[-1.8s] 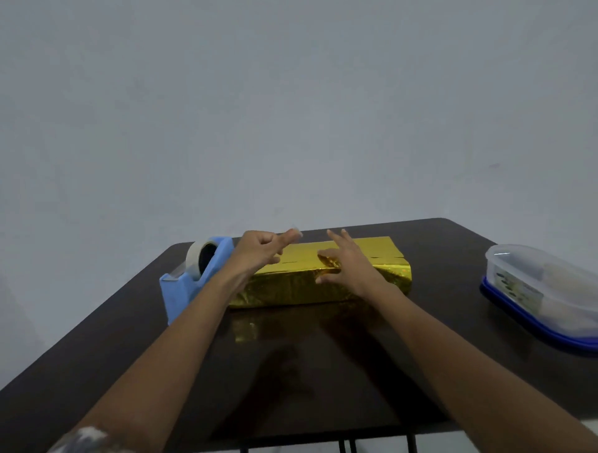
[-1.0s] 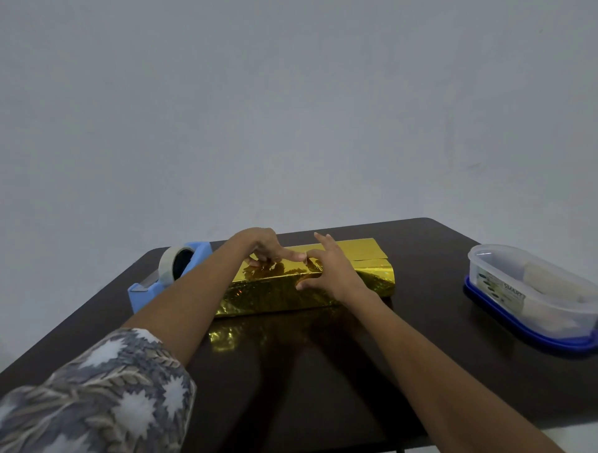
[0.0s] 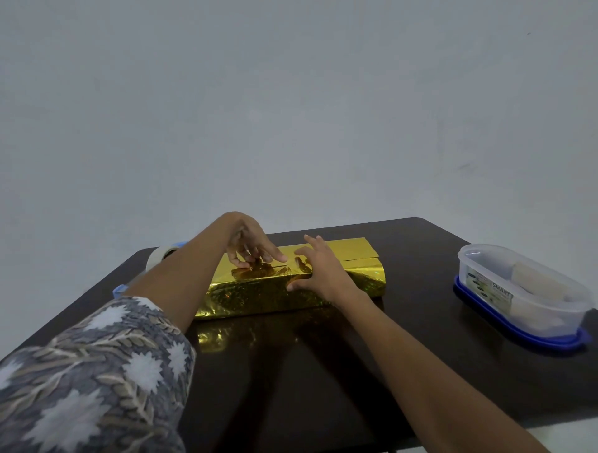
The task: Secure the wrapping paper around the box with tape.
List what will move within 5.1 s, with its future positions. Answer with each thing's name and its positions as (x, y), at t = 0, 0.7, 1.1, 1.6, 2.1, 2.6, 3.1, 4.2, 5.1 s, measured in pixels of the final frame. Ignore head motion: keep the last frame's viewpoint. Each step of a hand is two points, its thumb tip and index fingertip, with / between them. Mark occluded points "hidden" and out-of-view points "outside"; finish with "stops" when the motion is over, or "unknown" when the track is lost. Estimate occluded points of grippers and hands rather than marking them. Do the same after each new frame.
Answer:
piece of clear tape: hidden hidden hidden hidden hidden hidden (127, 288) (238, 277) (245, 249)
left hand: (284, 263)/(266, 265) (285, 265)/(266, 263) (268, 260)/(241, 255) (256, 268)/(253, 262) (147, 261)/(125, 273) (148, 277)/(136, 287) (125, 290)/(124, 292) (235, 257)/(244, 282) (238, 257)/(238, 259)
right hand: (286, 283)/(293, 248) (287, 282)/(292, 256) (287, 283)/(291, 245) (289, 282)/(285, 255) (268, 278)/(287, 242) (130, 306)/(156, 281) (135, 299)/(158, 283) (243, 256)/(239, 270) (270, 239)/(281, 234)

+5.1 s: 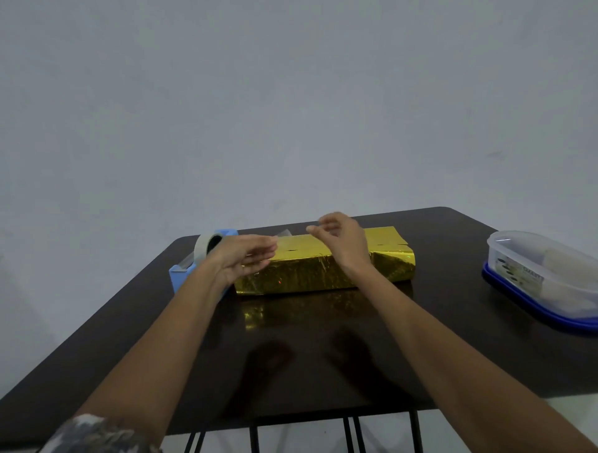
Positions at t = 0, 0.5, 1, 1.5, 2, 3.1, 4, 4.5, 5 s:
piece of clear tape: (283, 234) (290, 247) (288, 251) hidden hidden hidden hidden hidden hidden
piece of clear tape: hidden hidden hidden hidden hidden hidden (300, 261) (369, 239) (363, 228)
left hand: (278, 242)/(276, 243) (293, 244)/(279, 247) (292, 248)/(276, 247) (287, 250)/(258, 254) (255, 250)/(238, 250) (173, 281)/(174, 282) (307, 237)/(305, 259) (365, 211)/(364, 242) (361, 220)/(357, 232)
right hand: (306, 225)/(315, 221) (305, 266)/(312, 231) (306, 266)/(313, 230) (306, 267)/(313, 227) (305, 267)/(313, 228) (181, 281)/(196, 273) (335, 215)/(322, 237) (370, 230)/(371, 238) (370, 220)/(368, 229)

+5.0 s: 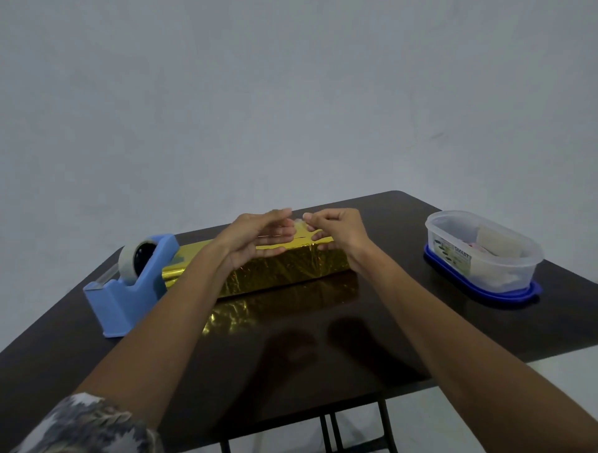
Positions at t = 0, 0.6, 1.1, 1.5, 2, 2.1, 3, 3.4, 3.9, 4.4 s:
piece of clear tape: (298, 221) (292, 217) (294, 229) (297, 235) (301, 238) (300, 238) hidden hidden hidden hidden
left hand: (293, 213)/(294, 226) (286, 225)/(283, 227) (292, 220)/(284, 233) (296, 228)/(283, 235) (298, 233)/(284, 234) (300, 236)/(284, 235) (280, 239)/(261, 243) (275, 238)/(264, 244) (269, 244)/(271, 235) (202, 254)/(197, 240)
right hand: (304, 213)/(305, 222) (300, 200)/(300, 211) (310, 226)/(337, 232) (307, 233)/(331, 235) (311, 233)/(334, 234) (310, 232)/(333, 234) (319, 205)/(340, 191) (308, 233)/(310, 219) (282, 250)/(282, 227) (282, 247)/(283, 225)

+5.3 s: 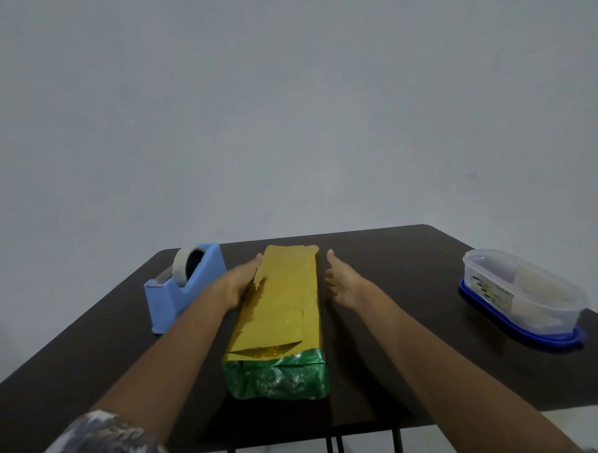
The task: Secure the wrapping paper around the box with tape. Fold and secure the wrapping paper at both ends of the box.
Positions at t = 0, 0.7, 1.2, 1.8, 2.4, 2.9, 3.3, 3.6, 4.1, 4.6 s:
box wrapped in gold foil paper: (282, 319) (290, 259) (292, 260) (290, 261) (290, 259) (287, 262) stops
left hand: (268, 256)/(273, 280) (270, 240)/(267, 210) (270, 245)/(272, 209) (270, 245)/(269, 211) (267, 248)/(267, 213) (263, 250)/(266, 215) (267, 249)/(268, 216) (238, 196)/(268, 215) (293, 179)/(271, 188) (285, 209)/(259, 209)
right hand: (325, 253)/(320, 268) (323, 217)/(315, 209) (318, 189)/(307, 194) (296, 153)/(283, 179) (319, 175)/(315, 171) (304, 192)/(295, 190) (288, 206)/(287, 194) (287, 224)/(290, 193) (274, 230)/(288, 190) (264, 234)/(281, 198)

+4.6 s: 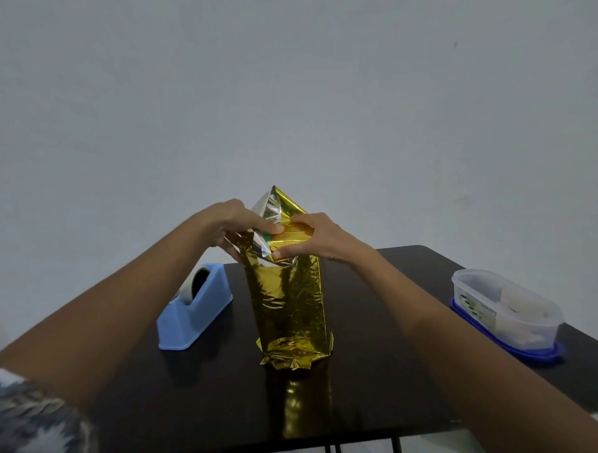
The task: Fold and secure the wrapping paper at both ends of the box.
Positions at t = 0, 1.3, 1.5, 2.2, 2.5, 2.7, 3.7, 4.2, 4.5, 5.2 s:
left hand: (285, 232)/(262, 233) (224, 194)/(217, 227) (182, 273)/(162, 289) (181, 286)/(177, 288) (173, 287)/(168, 289) (162, 284)/(160, 287) (169, 301)/(167, 310) (168, 301)/(160, 317) (166, 319)/(162, 336) (284, 196)/(283, 198)
right hand: (266, 255)/(282, 223) (273, 242)/(287, 220) (270, 241)/(286, 219) (275, 238)/(291, 216) (276, 238)/(292, 219) (276, 236)/(290, 223) (275, 233)/(287, 226) (279, 235)/(292, 221) (277, 237)/(291, 223) (271, 239)/(291, 218)

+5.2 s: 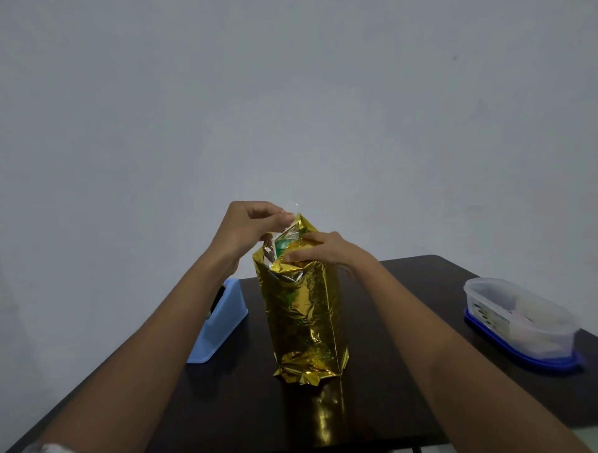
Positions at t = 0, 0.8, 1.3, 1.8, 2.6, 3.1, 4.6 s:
piece of clear tape: (294, 208) (296, 241) (293, 247) hidden hidden hidden hidden
left hand: (293, 215)/(292, 216) (298, 243)/(291, 248) (299, 246)/(290, 248) (300, 246)/(279, 241) (273, 234)/(261, 221) (285, 233)/(269, 221) (262, 242)/(271, 245)
right hand: (283, 255)/(301, 234) (282, 257)/(301, 234) (284, 257)/(301, 233) (282, 256)/(300, 233) (286, 257)/(298, 235) (285, 256)/(296, 234) (293, 284)/(337, 218)

